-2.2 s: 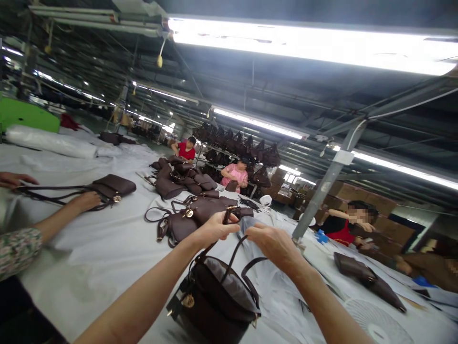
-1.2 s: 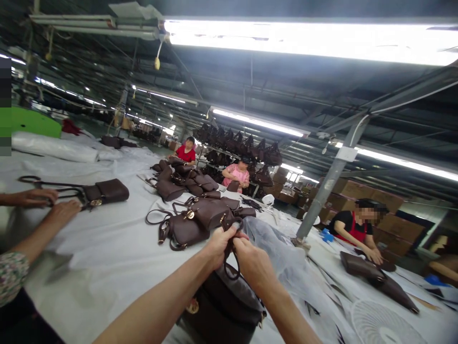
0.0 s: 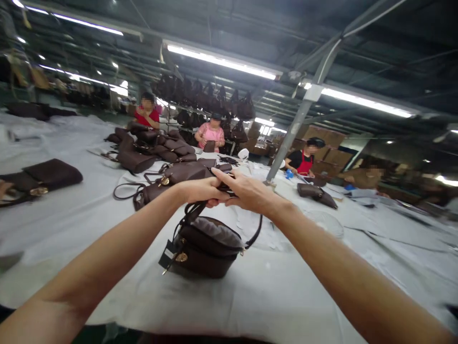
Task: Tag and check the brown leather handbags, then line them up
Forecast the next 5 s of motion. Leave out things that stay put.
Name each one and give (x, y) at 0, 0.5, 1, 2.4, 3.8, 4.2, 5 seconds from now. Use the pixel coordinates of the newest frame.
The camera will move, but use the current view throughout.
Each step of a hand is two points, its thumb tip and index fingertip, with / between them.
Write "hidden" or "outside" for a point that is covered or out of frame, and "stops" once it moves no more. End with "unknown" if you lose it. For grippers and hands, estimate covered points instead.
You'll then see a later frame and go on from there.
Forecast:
brown leather handbag with gold charm and black tag: (206, 248) (214, 245) (214, 247) (207, 258) (196, 262) (205, 259) (204, 256)
small white wrapping strip: hidden hidden hidden hidden (247, 254) (221, 241) (214, 233)
left hand: (230, 203)/(228, 195) (219, 208)/(211, 207) (213, 200)/(203, 202) (214, 206)/(208, 206) (208, 208)/(206, 207) (215, 215)/(218, 208) (219, 222)/(207, 187)
right hand: (229, 196)/(220, 172) (264, 238)/(265, 245) (259, 245)/(256, 246) (263, 256)/(263, 261) (235, 224)/(233, 218) (212, 214)/(217, 214) (223, 200)/(217, 203)

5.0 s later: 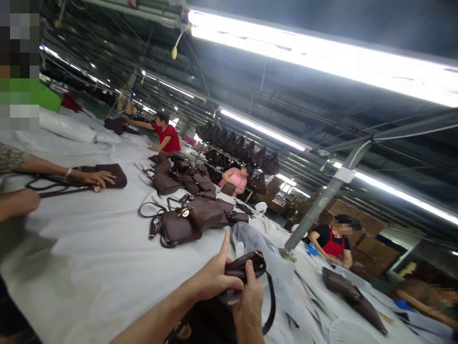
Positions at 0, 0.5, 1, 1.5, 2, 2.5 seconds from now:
brown leather handbag with gold charm and black tag: (213, 323) (217, 332) (222, 330) (224, 330) (224, 326) (222, 321)
small white wrapping strip: (230, 296) (241, 270) (252, 274) (250, 277) (247, 274) (244, 259)
left hand: (241, 286)/(233, 237) (243, 260)/(240, 270) (245, 267)/(241, 282) (246, 274)/(252, 283) (243, 267)/(244, 280) (240, 265)/(237, 276)
right hand: (248, 259)/(238, 258) (241, 274)/(241, 278) (254, 272)/(248, 276) (251, 270)/(249, 283) (251, 263)/(247, 265) (252, 254)/(252, 263)

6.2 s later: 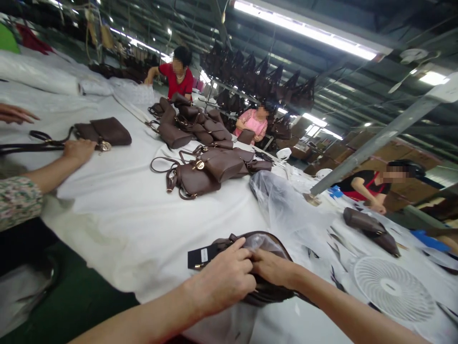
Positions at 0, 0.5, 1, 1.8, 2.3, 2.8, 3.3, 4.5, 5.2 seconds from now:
brown leather handbag with gold charm and black tag: (254, 269) (252, 268) (260, 266) (267, 275) (254, 264) (251, 265) (257, 278) (250, 284) (238, 268)
left hand: (255, 284)/(253, 281) (238, 271)/(239, 274) (243, 265)/(242, 265) (267, 238)/(266, 242) (245, 227)/(248, 231) (281, 285)/(289, 279) (269, 270)/(275, 273) (283, 295)/(279, 291) unknown

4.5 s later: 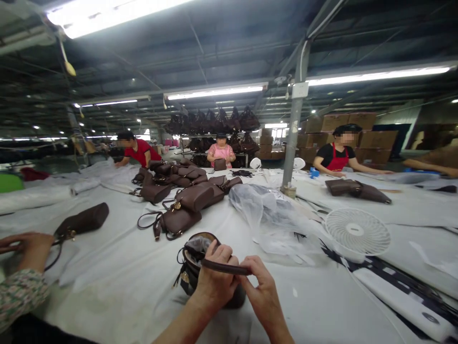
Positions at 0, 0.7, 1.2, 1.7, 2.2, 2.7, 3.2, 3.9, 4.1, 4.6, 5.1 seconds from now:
brown leather handbag with gold charm and black tag: (211, 272) (215, 272) (220, 280) (246, 291) (241, 290) (259, 275) (253, 277) (253, 277) (254, 277) (260, 276) (257, 280)
right hand: (241, 271)/(238, 276) (235, 286)/(243, 264) (235, 276)/(241, 274) (268, 288)/(275, 282) (248, 271)/(249, 269) (278, 259)/(275, 257) (255, 260)/(259, 265) (254, 266)/(260, 270) (256, 265)/(267, 273) (271, 255)/(268, 261) (272, 257)/(267, 260)

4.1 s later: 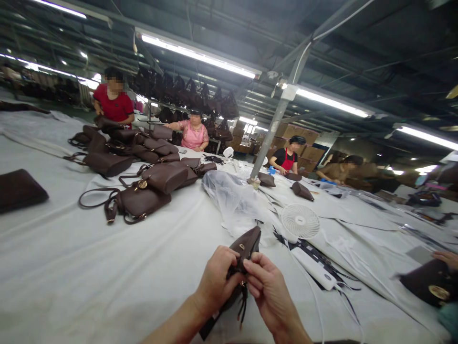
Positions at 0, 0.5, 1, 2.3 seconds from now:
left hand: (241, 271)/(241, 269) (248, 272)/(248, 270) (245, 268)/(242, 265) (243, 268)/(238, 246)
right hand: (243, 258)/(249, 264) (251, 246)/(246, 250) (252, 247)/(247, 250) (242, 249)/(245, 255)

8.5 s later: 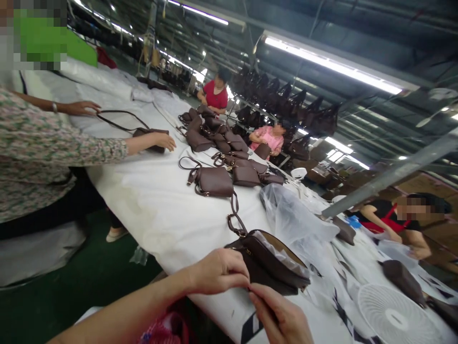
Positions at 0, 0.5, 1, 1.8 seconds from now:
left hand: (246, 280)/(247, 286) (240, 245)/(246, 245) (248, 244)/(249, 236) (253, 233)/(257, 237)

